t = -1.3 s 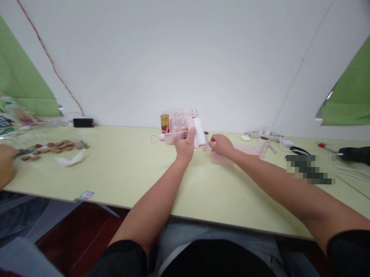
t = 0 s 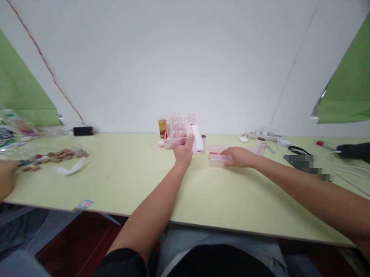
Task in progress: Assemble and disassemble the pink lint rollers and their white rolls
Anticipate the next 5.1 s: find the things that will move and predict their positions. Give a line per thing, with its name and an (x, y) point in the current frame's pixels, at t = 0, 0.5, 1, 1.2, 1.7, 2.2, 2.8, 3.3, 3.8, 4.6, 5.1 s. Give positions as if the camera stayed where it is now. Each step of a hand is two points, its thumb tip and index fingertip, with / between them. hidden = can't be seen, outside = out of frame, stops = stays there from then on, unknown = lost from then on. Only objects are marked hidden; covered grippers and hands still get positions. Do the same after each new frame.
pink lint roller frame with heart-loop handle: (182, 140) (187, 141) (217, 157) (225, 156) (223, 164) (219, 169) (225, 184) (227, 185) (229, 185) (224, 183) (225, 184)
white lint roll: (198, 138) (202, 139) (231, 159) (240, 154) (233, 158) (228, 163) (226, 165) (226, 166) (226, 166) (223, 163) (223, 163)
left hand: (193, 135)/(192, 139) (197, 136)/(196, 139) (226, 163)/(227, 154) (223, 166)/(225, 165) (223, 167)/(223, 164) (221, 155)/(219, 150) (223, 166)/(216, 164) (225, 166)/(215, 164) (226, 167)/(216, 165) (221, 161)/(213, 162) (222, 160)/(214, 163)
right hand: (225, 165)/(221, 155) (222, 159)/(220, 149) (229, 152)/(224, 151) (238, 146)/(232, 149) (230, 153)/(227, 153) (225, 159)/(221, 155) (223, 168)/(219, 165) (224, 169)/(220, 167) (223, 169)/(219, 168) (222, 164)/(219, 164) (222, 164)/(220, 164)

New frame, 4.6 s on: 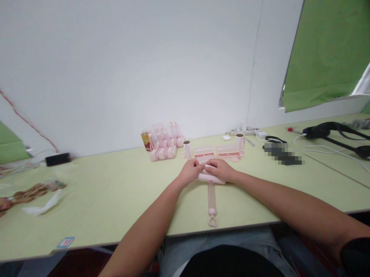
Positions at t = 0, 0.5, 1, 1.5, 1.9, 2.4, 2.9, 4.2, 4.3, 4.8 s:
white lint roll: (207, 167) (207, 168) (206, 167) (206, 166) (206, 165) (208, 165) (206, 162) (205, 156) stops
left hand: (205, 165)/(198, 169) (205, 165)/(199, 169) (206, 165)/(199, 168) (206, 165)/(202, 165) (207, 166)/(206, 164) (203, 160)/(203, 161) (199, 157)/(198, 159) (197, 156)/(193, 152) (197, 156)/(193, 152) (200, 160)/(194, 154)
right hand: (206, 169)/(204, 169) (206, 169)/(205, 169) (207, 168)/(205, 167) (207, 167)/(205, 165) (208, 166)/(204, 162) (213, 158)/(211, 153) (257, 139)/(268, 136) (212, 161)/(210, 153) stops

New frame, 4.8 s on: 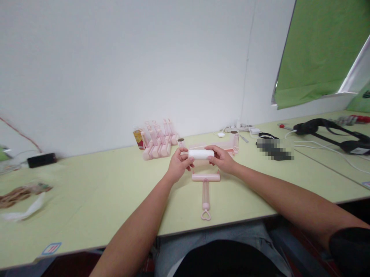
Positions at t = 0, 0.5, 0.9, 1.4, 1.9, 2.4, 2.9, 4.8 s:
white lint roll: (201, 155) (202, 154) (202, 152) (209, 144) (206, 147) (201, 153) (198, 155) hidden
round pink end cap: hidden hidden (188, 156) (191, 160) (197, 166) (202, 172) stops
left hand: (194, 158)/(188, 152) (195, 159)/(188, 154) (193, 157)/(186, 154) (198, 162)/(195, 160) (200, 171)/(197, 169) (195, 159)/(192, 155) (191, 154)/(191, 160) unknown
right hand: (209, 158)/(206, 150) (210, 155)/(208, 148) (210, 153)/(208, 147) (216, 146)/(215, 140) (214, 149)/(213, 143) (210, 152)/(208, 147) (209, 156)/(206, 152) (210, 167)/(211, 167)

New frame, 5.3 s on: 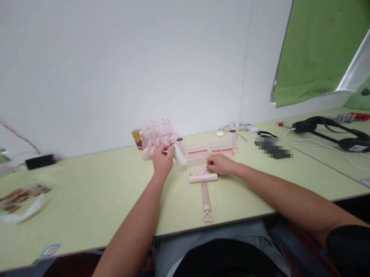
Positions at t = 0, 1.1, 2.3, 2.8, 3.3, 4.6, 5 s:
pink lint roller frame with heart-loop handle: (204, 187) (204, 187) (204, 187) (205, 187) (203, 183) (202, 159) (205, 162)
left hand: (173, 147)/(171, 149) (178, 153)/(177, 151) (179, 156)/(178, 150) (176, 151)/(173, 146) (182, 152)/(183, 151) (202, 168)/(199, 165) (202, 171)/(201, 167)
right hand: (210, 167)/(210, 169) (208, 167)/(207, 168) (206, 167)/(205, 167) (204, 180)/(209, 179) (203, 175)/(208, 175) (205, 157)/(209, 160) (205, 157)/(206, 163)

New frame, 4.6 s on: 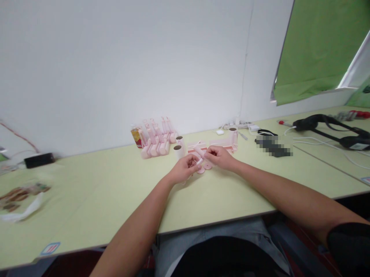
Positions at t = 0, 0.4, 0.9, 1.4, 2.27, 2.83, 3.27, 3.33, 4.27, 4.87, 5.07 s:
pink lint roller frame with heart-loop handle: (202, 157) (205, 160) (208, 164) (206, 166) (206, 166) (206, 167) (206, 167) (206, 167) (207, 165) (201, 152) (201, 155)
left hand: (202, 167)/(199, 164) (202, 169)/(201, 165) (203, 171)/(203, 168) (205, 170)/(206, 168) (208, 170)/(210, 173) (204, 170)/(208, 176) (205, 170)/(209, 176) (206, 170)/(209, 176) (205, 169)/(201, 175) (193, 155)/(186, 160) (195, 157)/(191, 156)
right hand: (205, 155)/(208, 158) (205, 155)/(205, 162) (206, 159)/(203, 162) (205, 164)/(201, 164) (204, 163)/(199, 163) (206, 166)/(200, 165) (205, 167)/(200, 165) (205, 167)/(199, 164) (207, 165)/(200, 163) (209, 155)/(207, 155) (208, 157)/(206, 157)

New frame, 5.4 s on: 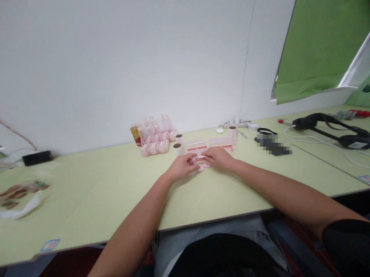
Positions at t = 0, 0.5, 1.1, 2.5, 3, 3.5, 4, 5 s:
left hand: (202, 168)/(199, 156) (193, 164)/(194, 159) (194, 167)/(193, 161) (195, 162)/(191, 161) (199, 167)/(195, 167) (199, 167)/(195, 168) (198, 166)/(193, 167) (198, 168)/(192, 166)
right hand: (205, 158)/(201, 157) (207, 156)/(206, 151) (208, 157)/(211, 156) (207, 163)/(207, 153) (201, 163)/(204, 164) (201, 162)/(205, 166) (201, 160)/(206, 163) (207, 171)/(206, 167)

